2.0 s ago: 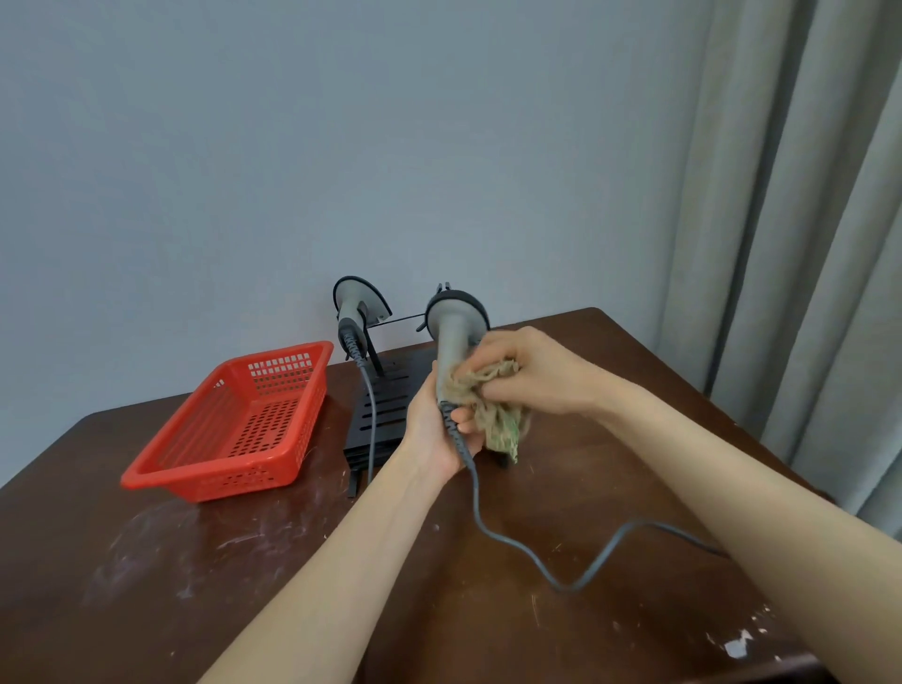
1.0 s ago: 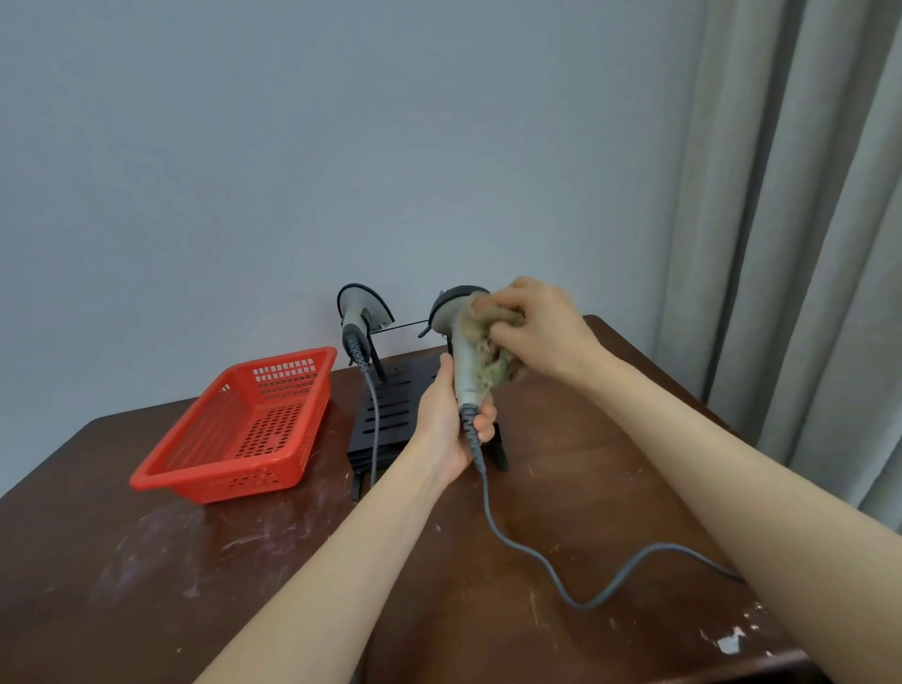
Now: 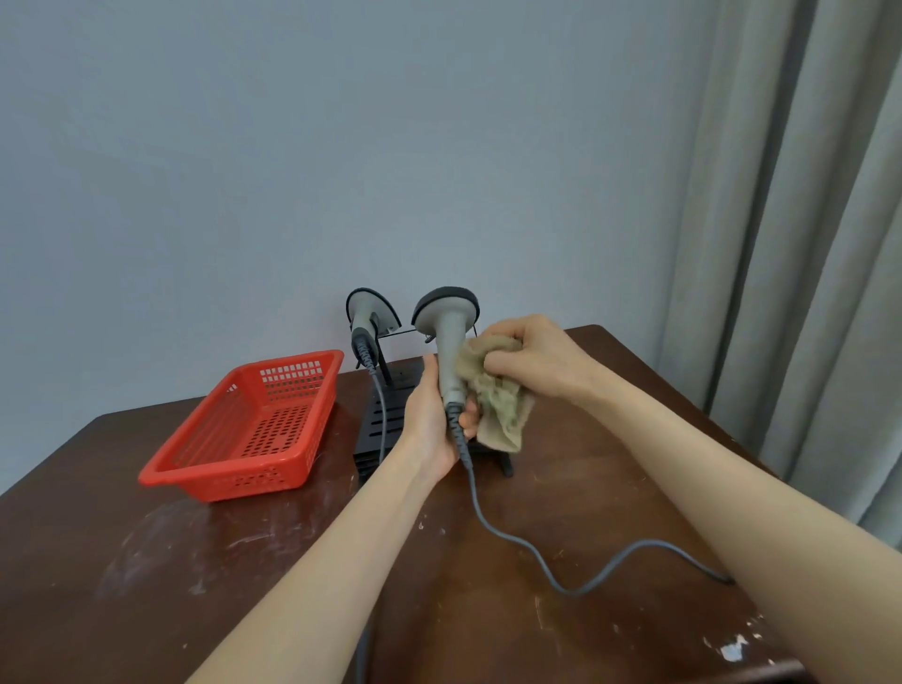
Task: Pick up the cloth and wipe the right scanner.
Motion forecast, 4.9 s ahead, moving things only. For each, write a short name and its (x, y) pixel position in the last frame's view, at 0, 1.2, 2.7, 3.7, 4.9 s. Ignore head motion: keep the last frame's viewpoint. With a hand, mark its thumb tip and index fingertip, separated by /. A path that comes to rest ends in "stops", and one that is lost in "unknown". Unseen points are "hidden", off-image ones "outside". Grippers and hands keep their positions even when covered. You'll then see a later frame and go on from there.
gray corded barcode scanner: (450, 347) (472, 364) (461, 391) stops
beige frayed cloth: (495, 392) (520, 361) (516, 372) (529, 378) (529, 377)
left hand: (433, 352)/(476, 377) (481, 347)/(477, 358) (443, 363)/(484, 394) stops
right hand: (491, 360)/(472, 363) (510, 317)/(501, 317) (504, 333)/(488, 342) (504, 344)/(510, 357) (502, 340)/(493, 346)

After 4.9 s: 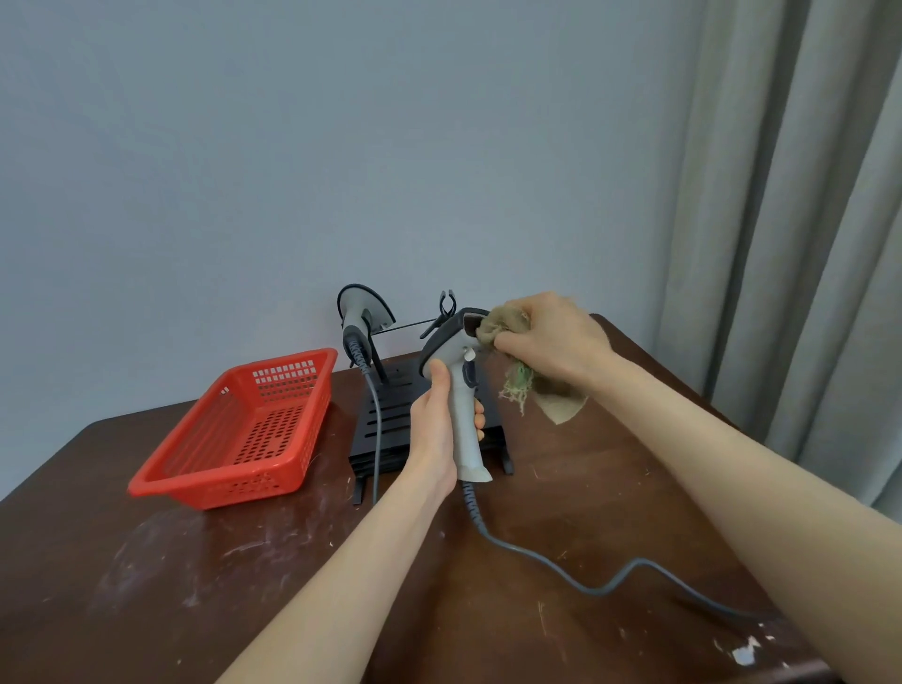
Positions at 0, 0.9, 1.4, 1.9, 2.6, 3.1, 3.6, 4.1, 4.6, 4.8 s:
beige frayed cloth: (527, 372) (501, 359) (523, 354) (537, 361) (529, 380) (522, 376) (520, 371) (547, 374) (582, 422) (582, 422)
left hand: (443, 358)/(479, 390) (444, 358)/(483, 397) (443, 359)/(477, 397) (424, 359)/(471, 387) (440, 357)/(473, 393) (440, 361)/(471, 396) (441, 360)/(474, 394) (422, 370)/(471, 395) (431, 370)/(481, 397) (435, 371)/(485, 399)
right hand: (498, 335)/(489, 341) (475, 318)/(479, 321) (514, 325)/(502, 328) (493, 317)/(506, 317) (505, 329)/(504, 338) (494, 333)/(477, 336) (494, 332)/(479, 337) (543, 329)/(537, 330) (563, 380)/(574, 363) (581, 384)/(595, 388)

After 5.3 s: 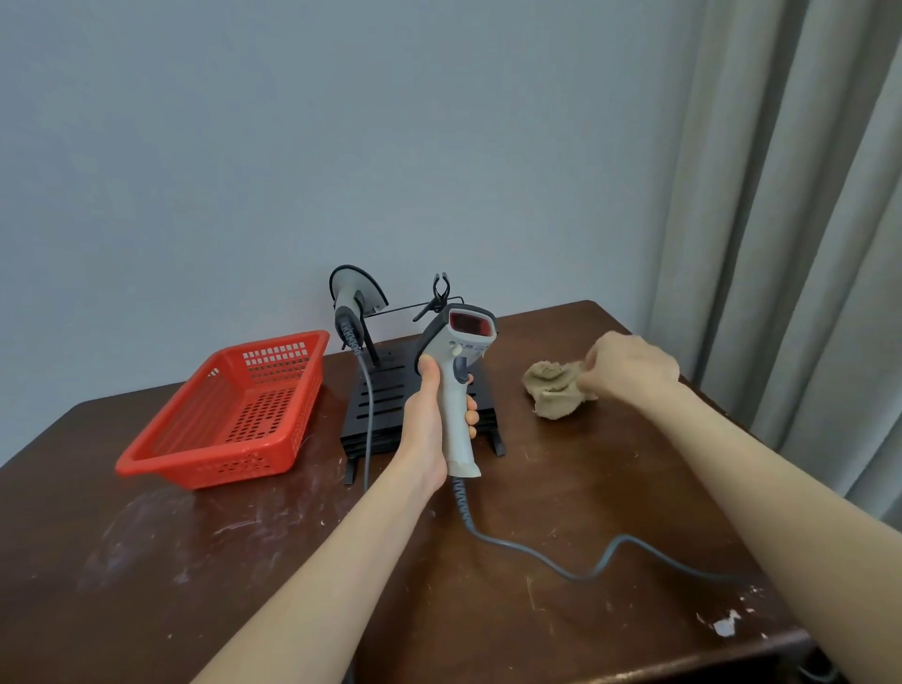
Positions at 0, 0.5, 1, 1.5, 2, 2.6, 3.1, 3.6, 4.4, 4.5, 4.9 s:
beige frayed cloth: (558, 388) (545, 404) (547, 419) (546, 423) (535, 358) (515, 401) (517, 400) (520, 403) (528, 406) stops
left hand: (428, 353)/(478, 384) (427, 355)/(476, 385) (429, 357)/(478, 386) (426, 356)/(476, 386) (428, 357)/(479, 385) (432, 343)/(474, 380) (429, 341)/(474, 374) (434, 337)/(479, 365) (428, 336)/(470, 370) stops
right hand: (594, 382)/(588, 379) (571, 363)/(564, 360) (582, 380)/(552, 386) (541, 429)/(540, 411) (508, 287)/(517, 302) (496, 325)/(481, 328) (487, 333)/(473, 308) (478, 319)/(447, 306) (508, 327)/(477, 320) (496, 326)/(473, 331) (495, 323)/(472, 316)

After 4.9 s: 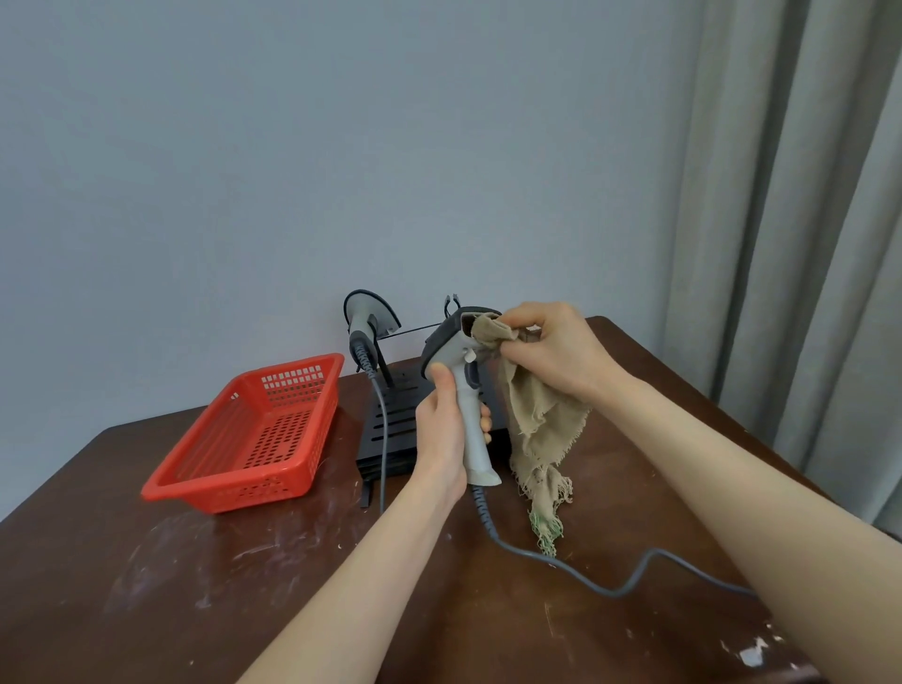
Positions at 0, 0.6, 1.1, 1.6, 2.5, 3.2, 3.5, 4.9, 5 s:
beige frayed cloth: (540, 420) (554, 426) (552, 425) (560, 431) (573, 427) (539, 424) (556, 431) stops
right hand: (506, 345)/(483, 340) (506, 324)/(503, 339) (511, 336)/(497, 343) (515, 340)/(518, 352) (528, 315)/(540, 335) (480, 338)/(488, 361) (513, 339)/(513, 351) (516, 326)/(541, 356) (503, 327)/(512, 358)

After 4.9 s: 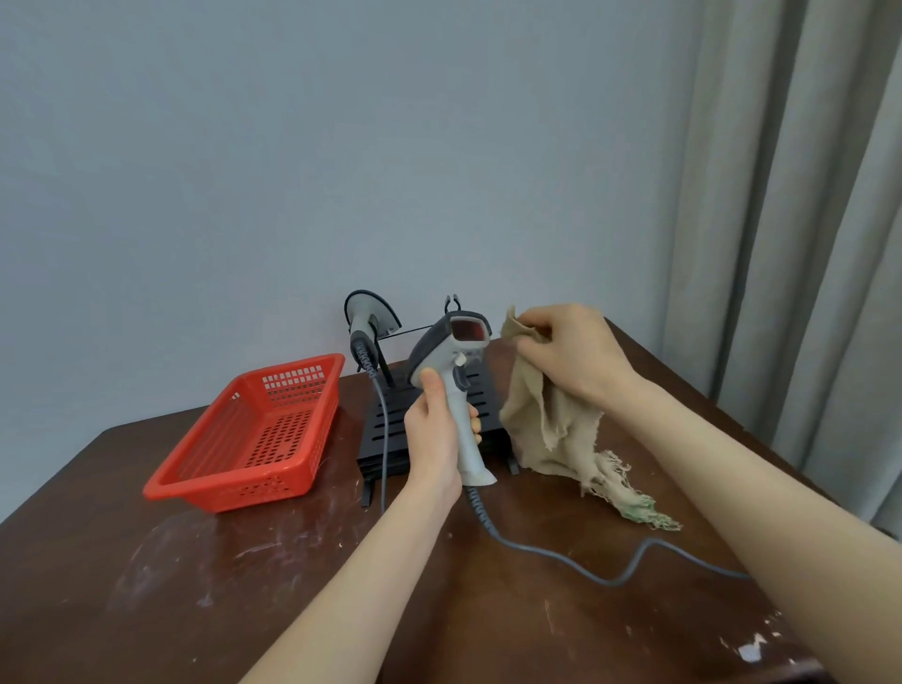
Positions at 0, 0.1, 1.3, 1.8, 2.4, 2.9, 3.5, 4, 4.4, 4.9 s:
gray corded barcode scanner: (454, 389) (458, 390) (458, 388) (458, 390) (467, 394) (473, 393) (473, 382) (469, 386) (470, 392) (455, 381)
beige frayed cloth: (558, 427) (554, 427) (562, 412) (574, 413) (533, 428) (565, 423) (554, 434) (564, 429) stops
left hand: (426, 365)/(467, 394) (433, 365)/(472, 397) (430, 363)/(475, 391) (431, 369)/(479, 394) (443, 366)/(491, 404) (449, 367)/(493, 396) (451, 360)/(495, 397) (448, 365)/(491, 400) (449, 371)/(493, 404) (426, 359)/(480, 382)
right hand: (516, 325)/(542, 355) (503, 326)/(513, 357) (509, 327)/(516, 343) (540, 308)/(536, 323) (476, 345)/(451, 344) (524, 316)/(509, 320) (534, 334)/(508, 333) (520, 324)/(520, 349) (514, 340)/(512, 357) (567, 340)/(571, 359)

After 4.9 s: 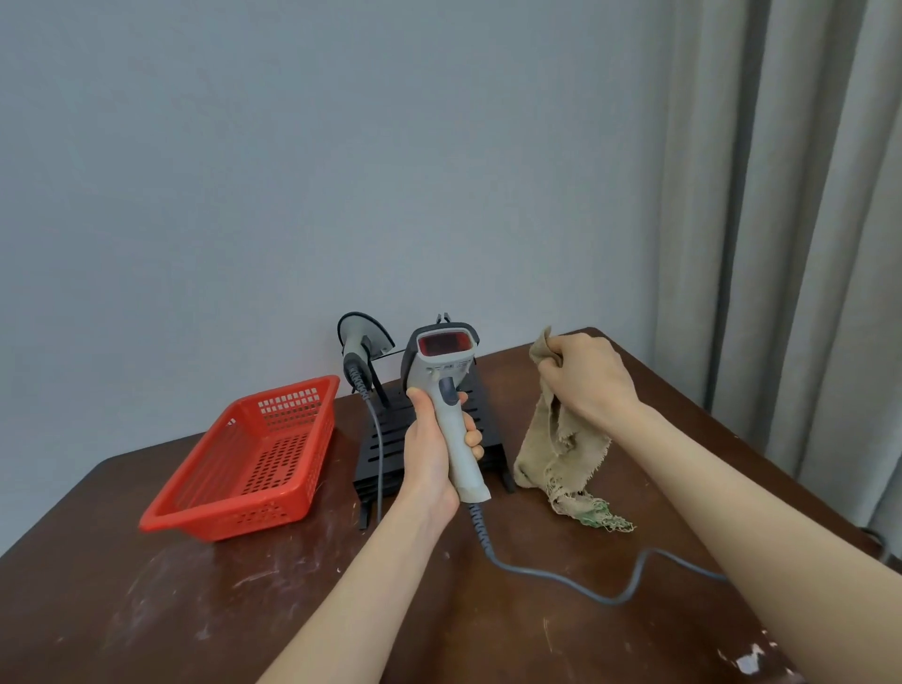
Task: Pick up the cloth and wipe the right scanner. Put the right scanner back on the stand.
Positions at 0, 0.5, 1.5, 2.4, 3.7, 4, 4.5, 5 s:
gray corded barcode scanner: (445, 401) (454, 398) (445, 398) (435, 309) (439, 303) (442, 309) (443, 319) (443, 319)
beige frayed cloth: (561, 446) (517, 441) (549, 446) stops
left hand: (416, 379)/(471, 400) (428, 377)/(476, 406) (420, 378)/(461, 409) (439, 326)/(443, 311) (456, 361)/(440, 363) (455, 362)/(445, 365) (451, 367)/(447, 367) (436, 370)/(429, 349)
right hand: (554, 355)/(558, 374) (477, 364)/(476, 384) (530, 350)/(527, 372) (433, 321)/(436, 342) (436, 305)/(437, 318) (439, 311)/(443, 283) (438, 326)/(439, 317) (434, 342)/(441, 323)

